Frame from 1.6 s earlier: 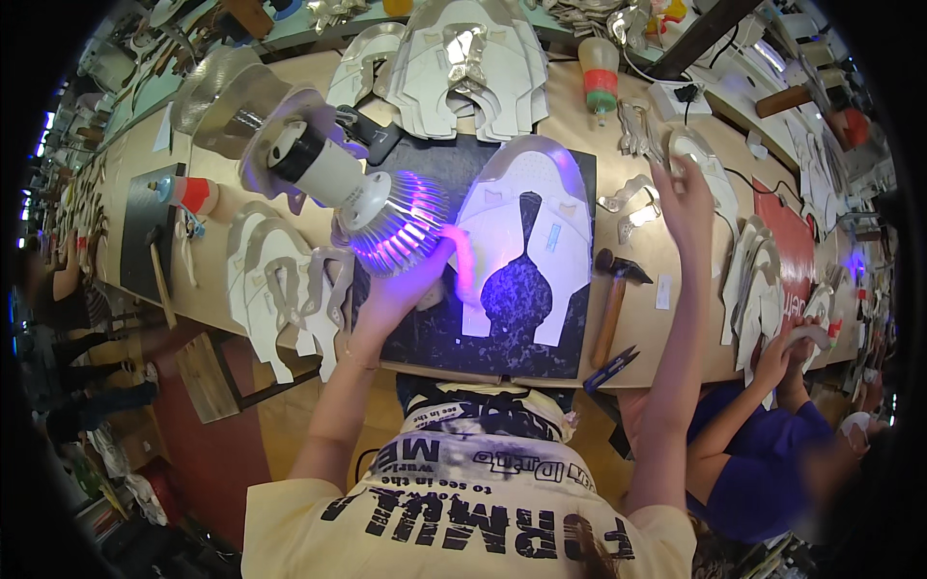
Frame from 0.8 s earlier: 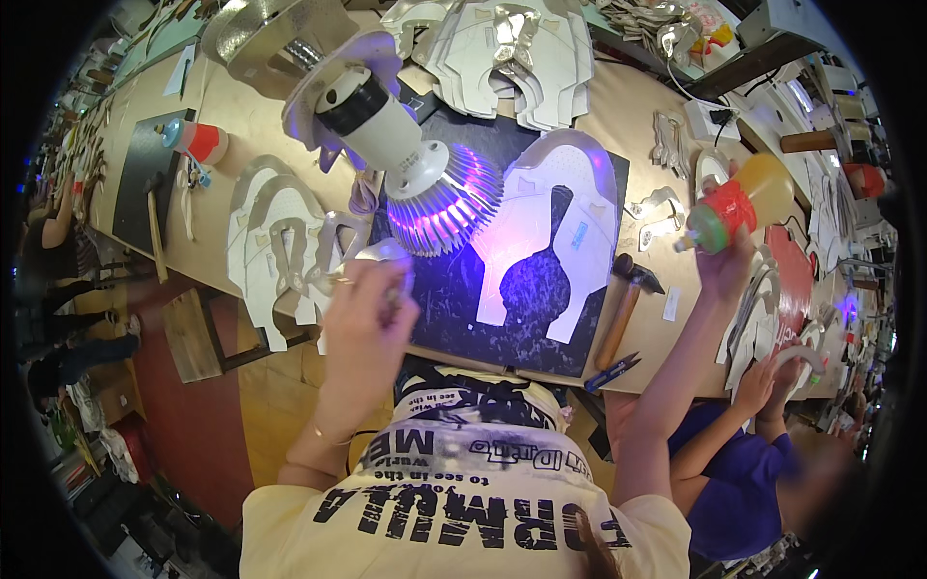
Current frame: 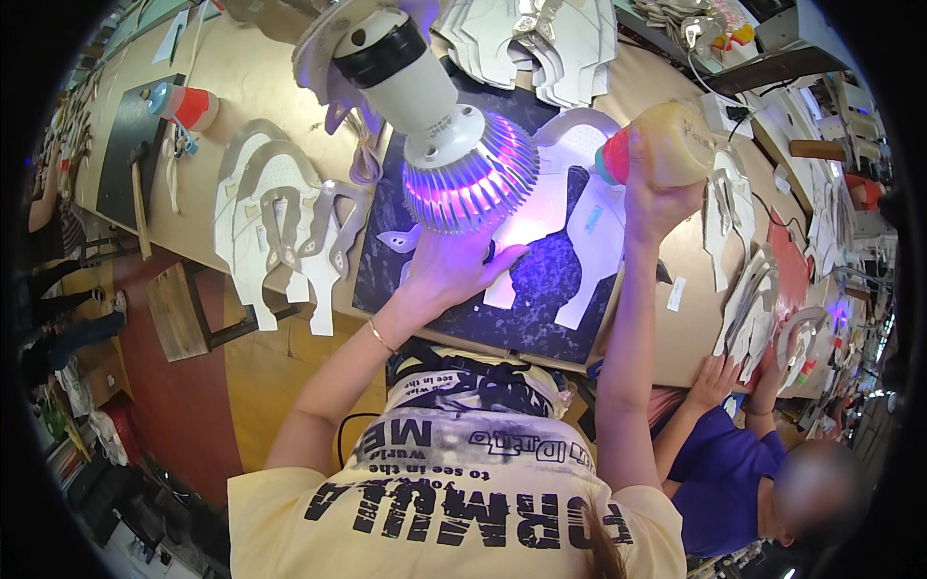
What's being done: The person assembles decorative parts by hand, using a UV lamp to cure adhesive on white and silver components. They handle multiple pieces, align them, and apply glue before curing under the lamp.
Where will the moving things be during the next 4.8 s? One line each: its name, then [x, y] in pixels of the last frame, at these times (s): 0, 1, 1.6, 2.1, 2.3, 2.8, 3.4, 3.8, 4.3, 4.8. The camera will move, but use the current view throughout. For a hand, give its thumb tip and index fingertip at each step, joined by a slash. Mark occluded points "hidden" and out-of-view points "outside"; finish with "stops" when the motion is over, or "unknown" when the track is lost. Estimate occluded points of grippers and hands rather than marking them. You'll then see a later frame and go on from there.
glue bottle with red band and green cap: [655, 149] [620, 187] [645, 155] [622, 154] [615, 155] [617, 193] [682, 171] [644, 138] [627, 140] [633, 131]
right hand: [631, 130]/[674, 125] [588, 177]/[629, 159] [619, 136]/[656, 131] [586, 140]/[633, 128] [582, 144]/[612, 128] [580, 186]/[612, 166] [661, 147]/[686, 147] [605, 123]/[649, 120] [579, 132]/[636, 121] [591, 119]/[640, 107]

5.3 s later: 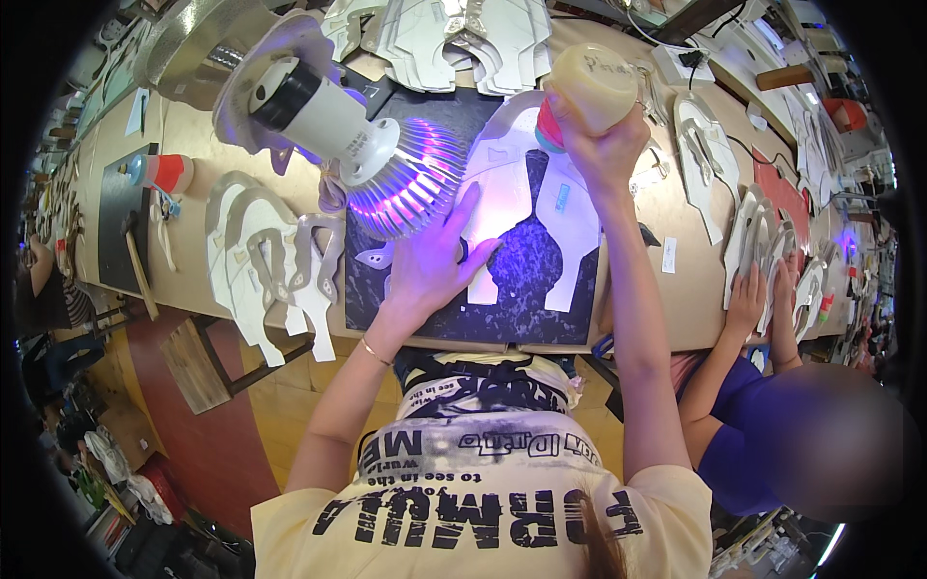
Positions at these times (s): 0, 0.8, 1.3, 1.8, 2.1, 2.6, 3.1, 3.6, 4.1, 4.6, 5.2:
glue bottle with red band and green cap: [584, 94] [619, 135] [647, 178] [629, 205] [610, 209] [592, 183] [608, 186] [627, 188] [647, 192] [622, 228] [613, 224]
left hand: [495, 248]/[474, 190] [476, 242]/[460, 186] [358, 198]/[384, 194] [480, 326]/[479, 294] [477, 323]/[483, 304] [479, 324]/[488, 307] [487, 330]/[496, 308] [493, 333]/[503, 310] [502, 337]/[510, 312] [497, 334]/[506, 312] [491, 331]/[500, 311]
right hand: [549, 97]/[585, 77] [603, 123]/[621, 112] [669, 166]/[643, 152] [658, 196]/[615, 175] [627, 203]/[599, 176] outside outside outside [429, 28]/[435, 10] [638, 229]/[602, 192] [627, 227]/[596, 195]

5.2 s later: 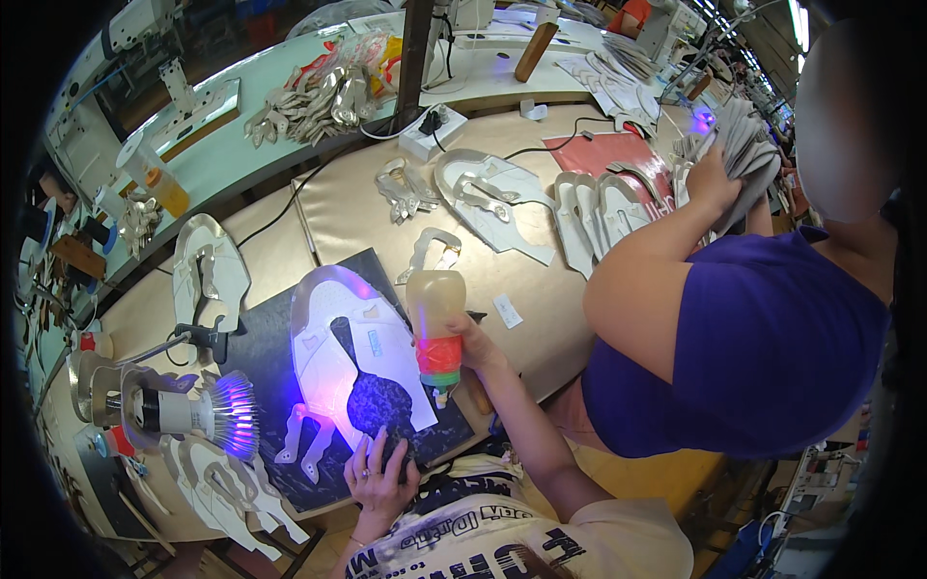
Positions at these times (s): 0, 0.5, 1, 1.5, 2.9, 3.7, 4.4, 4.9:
glue bottle with red band and green cap: [437, 326] [574, 178] [560, 172] [437, 257] [359, 309] [390, 319] [382, 322] [385, 268]
left hand: [407, 460]/[401, 443] [407, 464]/[405, 453] outside unknown
right hand: [444, 323]/[414, 310] [546, 168]/[605, 154] [548, 149]/[597, 120] [425, 259]/[466, 195] [347, 320]/[361, 282] [374, 323]/[405, 265] [368, 333]/[396, 269] [364, 276]/[412, 216]

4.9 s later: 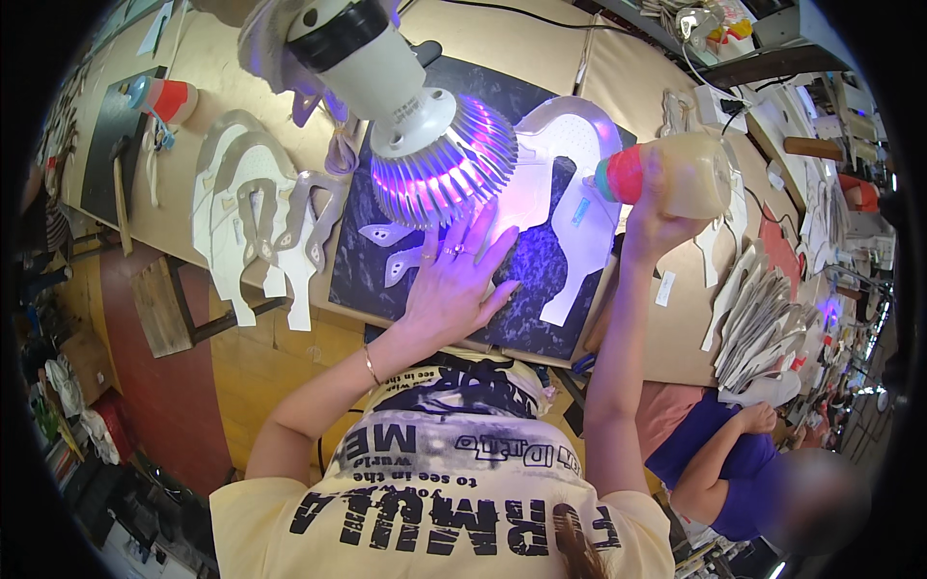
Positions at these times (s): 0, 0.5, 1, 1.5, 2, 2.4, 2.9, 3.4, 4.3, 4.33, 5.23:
glue bottle with red band and green cap: [663, 175] [636, 187] [649, 166] [673, 194] [657, 121] [667, 132] [667, 132] [667, 132] [684, 195] [674, 199] [659, 104]
white shoe upper with silver toe edge: [558, 193] [558, 193] [558, 193] [558, 193] [558, 193] [552, 197] [524, 224] stops
silver U-shaped eyelet trim: [403, 246] [403, 246] [403, 246] [403, 246] [425, 230] [439, 229] [391, 276] [519, 352] [533, 374] [532, 375] [541, 392]
left hand: [512, 286]/[510, 230] [510, 287]/[511, 231] [507, 286]/[508, 230] [484, 293]/[488, 249] [390, 240]/[381, 208] [425, 215]/[422, 186] [379, 277]/[383, 263] [507, 346]/[517, 341] [517, 374]/[520, 360] [516, 370]/[520, 356] [534, 398]/[536, 382]
right hand: [635, 158]/[702, 161] [611, 173]/[678, 163] [602, 155]/[661, 141] [680, 159]/[683, 159] [638, 108]/[690, 91] [607, 169]/[618, 156] [583, 203]/[590, 185] [580, 387]/[546, 312] [639, 184]/[655, 170] [614, 204]/[638, 183] [636, 94]/[680, 90]

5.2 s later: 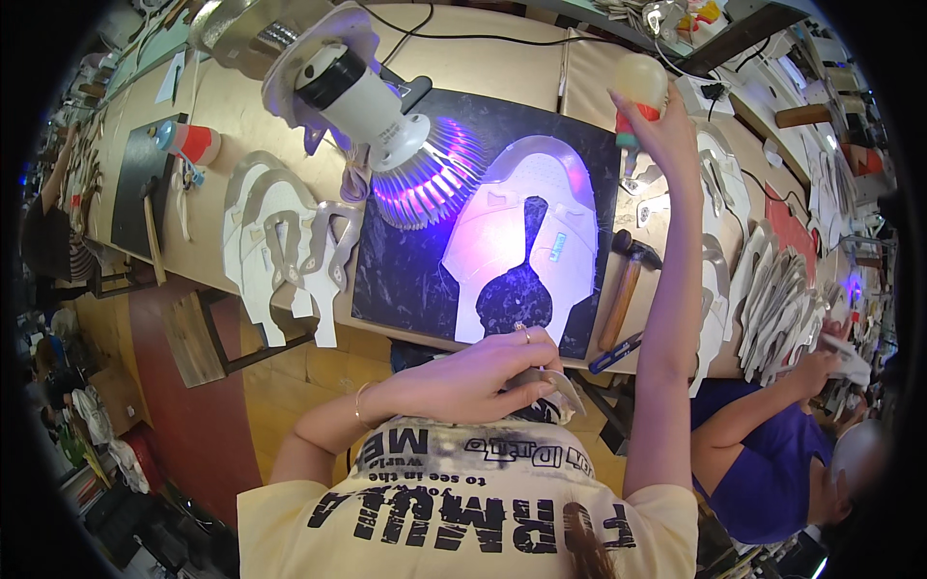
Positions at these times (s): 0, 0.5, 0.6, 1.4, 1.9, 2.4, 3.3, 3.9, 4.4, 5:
white shoe upper with silver toe edge: [529, 232] [529, 232] [529, 232] [529, 232] [529, 232] [529, 232] [514, 228] [509, 234] [509, 243] [509, 243]
silver U-shaped eyelet trim: [555, 388] [544, 284] [544, 271] [534, 222] [533, 220] [530, 216] [527, 234] stops
left hand: [546, 392]/[547, 377] [532, 280]/[525, 273] [530, 265]/[521, 260] [522, 205]/[512, 212] [520, 205]/[511, 214] [524, 203]/[513, 215] [505, 248]/[517, 220] [499, 257]/[521, 220] [491, 253]/[515, 215] [496, 251]/[524, 205]
right hand: [612, 95]/[657, 84] [574, 284]/[565, 270] [571, 255]/[566, 253] [553, 217]/[566, 214] [550, 214]/[567, 217] [548, 233]/[543, 197] [559, 255]/[543, 204] [557, 254]/[532, 206] [549, 247]/[529, 199] [544, 247]/[527, 202]

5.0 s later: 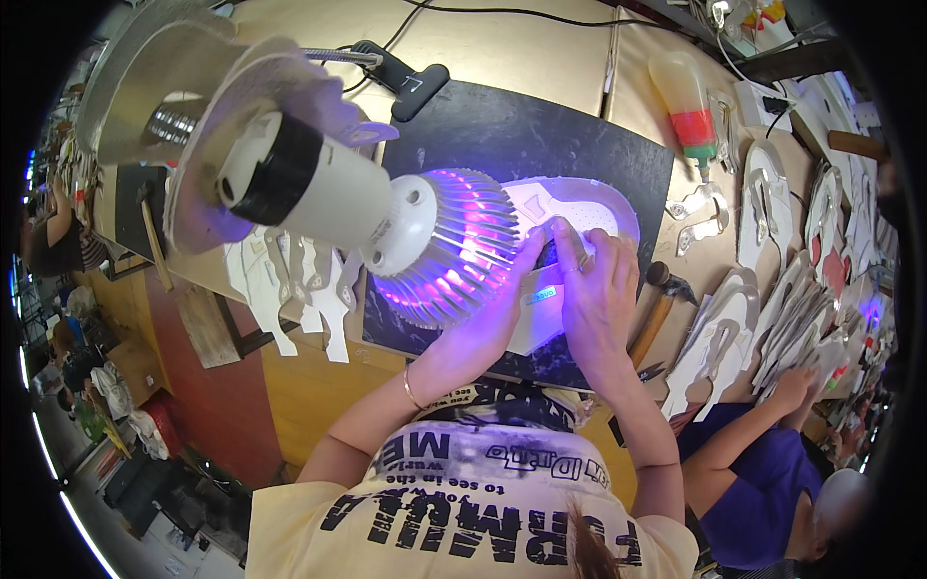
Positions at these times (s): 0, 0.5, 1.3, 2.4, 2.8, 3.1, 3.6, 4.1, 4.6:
white shoe upper with silver toe edge: [539, 261] [539, 261] [539, 261] [539, 261] [539, 261] [533, 260] [547, 233] [537, 276] [549, 267]
silver U-shaped eyelet trim: [547, 268] [535, 280] hidden hidden [515, 287] [522, 276] [547, 217] [527, 274] [524, 282]
left hand: [520, 276]/[555, 233] [504, 287]/[504, 264] [499, 311]/[496, 272] [498, 301]/[490, 282] [493, 299]/[488, 255] [504, 262]/[504, 218] [494, 168]/[491, 160] [460, 329]/[452, 305] [508, 275]/[500, 236]
right hand: [572, 271]/[558, 223] [575, 277]/[546, 234] [560, 292]/[534, 249] [529, 294]/[524, 252] [528, 289]/[525, 242] [547, 272]/[546, 230] [610, 277]/[644, 249] [546, 258]/[558, 225] [515, 304]/[519, 283]

